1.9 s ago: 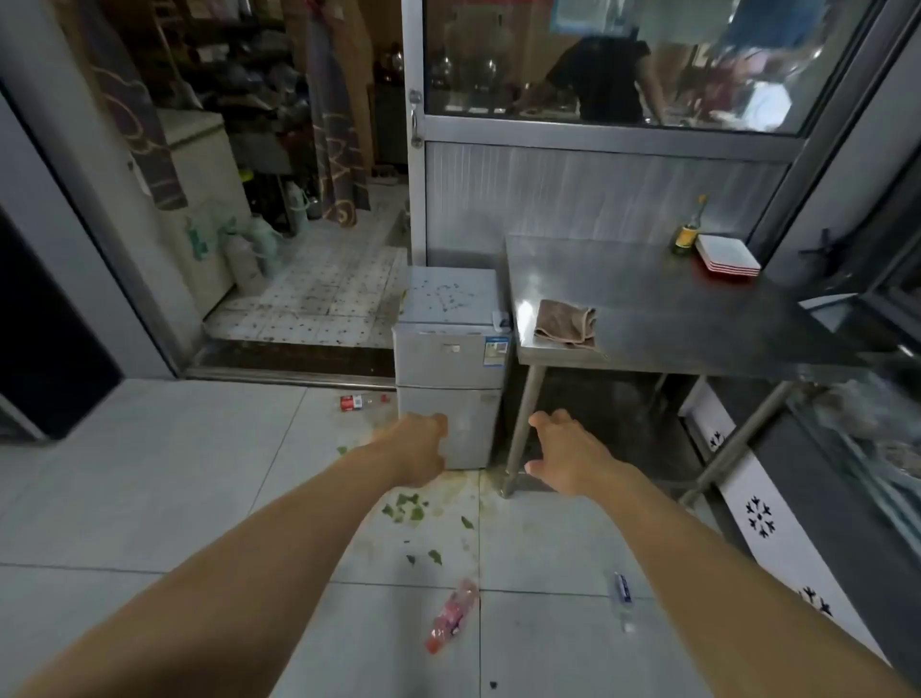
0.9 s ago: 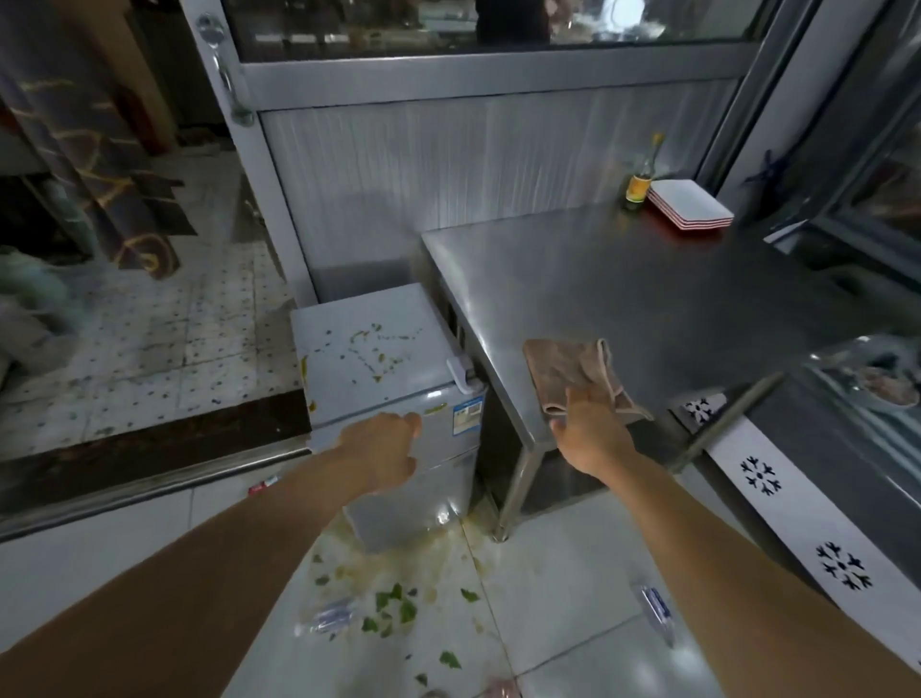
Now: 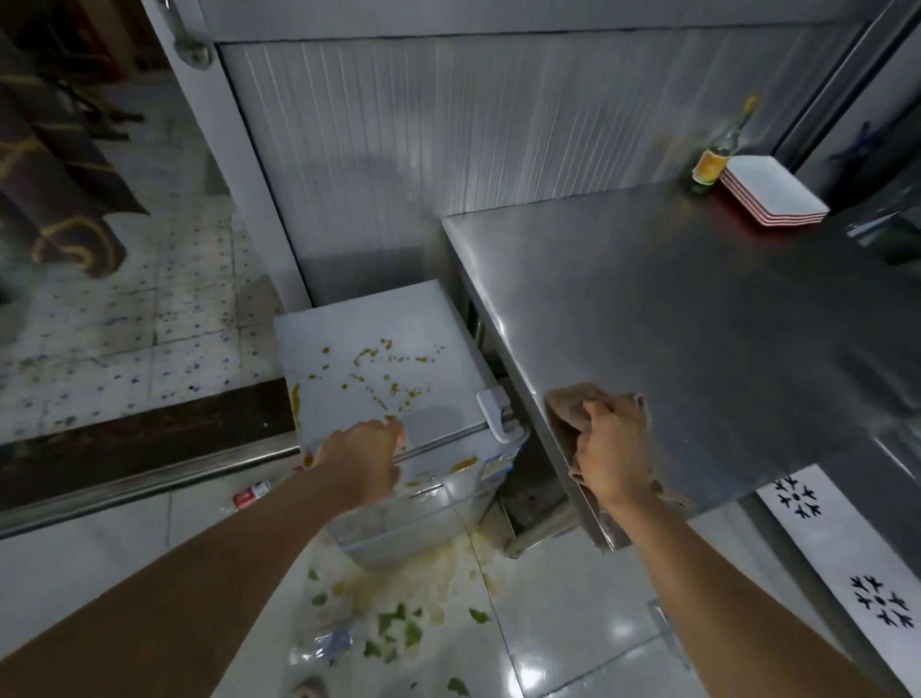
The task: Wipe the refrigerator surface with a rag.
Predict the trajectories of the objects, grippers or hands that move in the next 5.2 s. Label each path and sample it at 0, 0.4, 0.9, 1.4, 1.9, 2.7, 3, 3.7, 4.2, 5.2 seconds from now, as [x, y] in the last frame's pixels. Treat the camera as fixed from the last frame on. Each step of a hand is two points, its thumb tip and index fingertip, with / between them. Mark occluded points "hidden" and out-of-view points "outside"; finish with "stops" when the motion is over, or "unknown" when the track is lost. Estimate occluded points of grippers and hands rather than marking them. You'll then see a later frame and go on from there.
brown rag: [587, 417] [464, 386] [449, 354] [425, 290] [384, 295] [279, 324] [288, 345] [408, 328] [451, 344] [360, 370]
left hand: [399, 457]/[401, 427] [335, 408]/[351, 379] [345, 364]/[362, 334] [348, 332]/[367, 305] [339, 329]/[360, 308] [237, 362]/[251, 339] [229, 367]/[244, 343] [299, 370]/[320, 344] [308, 368]/[321, 351] [278, 398]/[310, 358]
right hand: [582, 427]/[582, 410] [460, 390]/[467, 370] [441, 377]/[447, 347] [423, 304]/[425, 282] [379, 310]/[375, 291] [286, 329]/[267, 315] [279, 369]/[282, 375] [398, 347]/[405, 306] [446, 348]/[458, 324] [348, 387]/[359, 356]

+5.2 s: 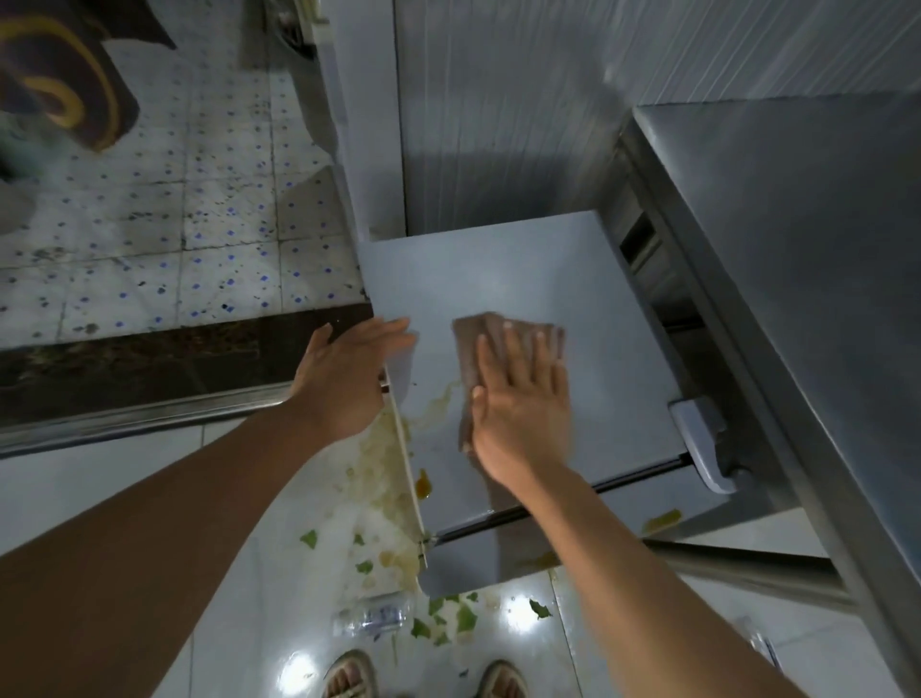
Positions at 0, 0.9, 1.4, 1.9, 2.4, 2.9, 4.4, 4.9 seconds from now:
brown rag: [492, 345] [409, 379] [426, 451] [566, 439] [649, 386] [680, 465] [543, 472] [430, 528]
left hand: [368, 377]/[417, 319] [316, 413]/[348, 355] [369, 433]/[401, 370] [430, 454]/[463, 402] [481, 443]/[515, 402] [475, 462]/[506, 421] [360, 516]/[406, 459] [360, 540]/[386, 478]
right hand: [482, 377]/[493, 325] [399, 445]/[390, 376] [415, 510]/[422, 443] [551, 470]/[574, 413] [630, 426]/[659, 366] [680, 506]/[681, 450] [537, 506]/[552, 452] [449, 578]/[438, 527]

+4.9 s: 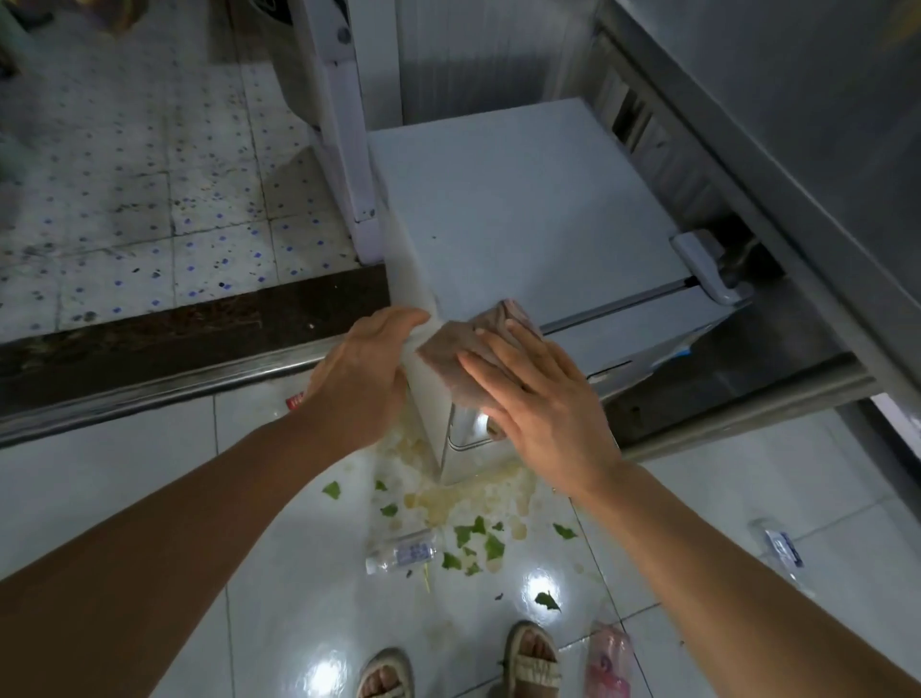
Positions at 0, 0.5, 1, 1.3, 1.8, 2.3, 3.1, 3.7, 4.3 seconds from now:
brown rag: [468, 351] [550, 335] [657, 300] [651, 253] [681, 312] [596, 262] [714, 185] [630, 274] [644, 221]
left hand: [404, 367]/[422, 306] [469, 357]/[497, 308] [520, 335]/[537, 297] [513, 327]/[538, 287] [576, 321]/[586, 287] [574, 240]/[596, 226] [604, 184]/[660, 139] [523, 284]/[542, 244] [524, 235]/[529, 206]
right hand: [491, 393]/[475, 351] [557, 379]/[554, 320] [664, 354]/[669, 280] [651, 284]/[653, 231] [700, 320]/[687, 268] [639, 286]/[654, 182] [773, 190]/[786, 126] [643, 316]/[608, 278] [626, 273]/[646, 215]

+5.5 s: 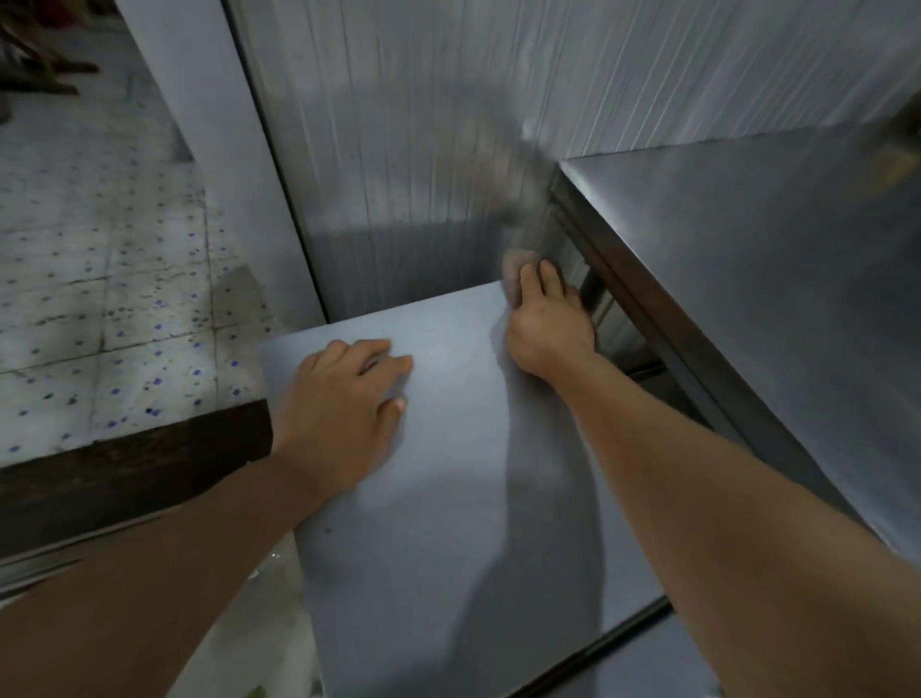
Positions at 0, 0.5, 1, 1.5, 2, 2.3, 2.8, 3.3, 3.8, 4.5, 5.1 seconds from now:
brown rag: [521, 273] [418, 309] [303, 347] [540, 337] [361, 522] [607, 431] [355, 533] [338, 685] [625, 525] outside [676, 622]
left hand: [395, 402]/[398, 375] [298, 419]/[327, 401] [155, 445]/[196, 390] [273, 475]/[306, 419] [276, 507]/[307, 437] [282, 581]/[337, 500] [215, 630]/[251, 522] [195, 686]/[239, 566] outside/[362, 684] outside outside
right hand: [514, 311]/[530, 261] [390, 317]/[385, 303] [256, 398]/[226, 369] [546, 379]/[550, 330] [384, 619]/[349, 546] [588, 488]/[611, 418] [355, 616]/[323, 540] outside [618, 595]/[612, 513] outside [645, 686]/[682, 614]

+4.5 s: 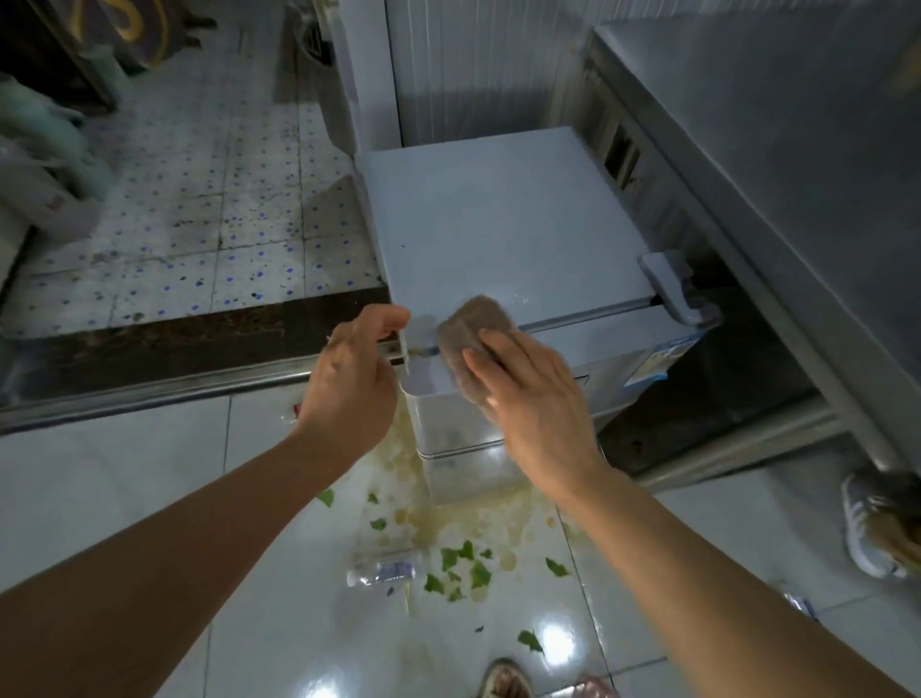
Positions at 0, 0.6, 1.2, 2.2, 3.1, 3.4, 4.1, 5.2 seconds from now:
brown rag: [475, 340] [630, 315] [645, 332] [667, 343] [520, 394] [462, 386] [438, 416] [526, 406]
left hand: [371, 359]/[402, 311] [445, 406]/[449, 369] [442, 400]/[443, 365] [403, 410]/[421, 385] [395, 411]/[413, 390] [378, 414]/[388, 387] [396, 443]/[399, 418] [432, 431]/[415, 406]
right hand: [505, 408]/[478, 354] [606, 367]/[635, 311] [646, 355]/[672, 317] [619, 368]/[675, 348] [494, 406]/[502, 389] [461, 401]/[438, 392] [463, 423]/[424, 432] [495, 425]/[517, 406]

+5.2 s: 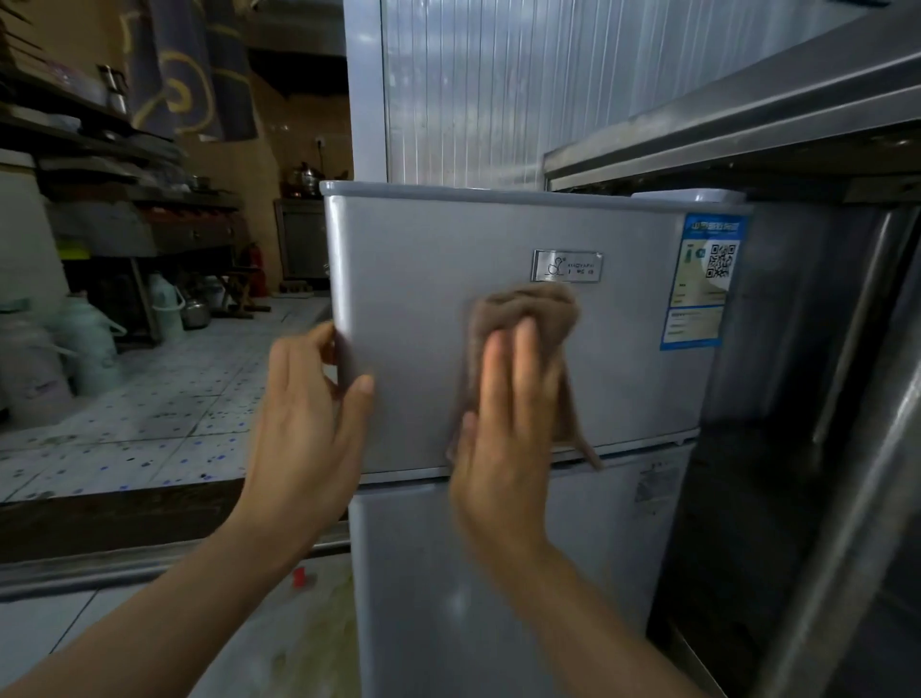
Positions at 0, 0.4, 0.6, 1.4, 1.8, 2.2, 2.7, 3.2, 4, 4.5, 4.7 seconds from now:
brown rag: [521, 338] [684, 302] [696, 355] [603, 424] [552, 450] [371, 468] [543, 488] [409, 545] [668, 458] [645, 570] [645, 502]
left hand: [367, 371]/[345, 322] [369, 395]/[357, 367] [370, 394]/[354, 364] [356, 457]/[354, 439] [361, 461]/[360, 441] [272, 495]/[290, 458] [272, 527]/[290, 494] [283, 527]/[293, 496] [379, 532]/[354, 506] [369, 534]/[353, 510] [366, 590]/[362, 561]
right hand: [476, 403]/[506, 330] [666, 329]/[723, 269] [679, 368]/[743, 327] [569, 451]/[615, 401] [501, 471]/[564, 428] [335, 525]/[321, 471] [518, 516]/[548, 463] [386, 589]/[361, 550] [652, 471]/[704, 435] [647, 541]/[678, 524] [600, 503]/[669, 487]

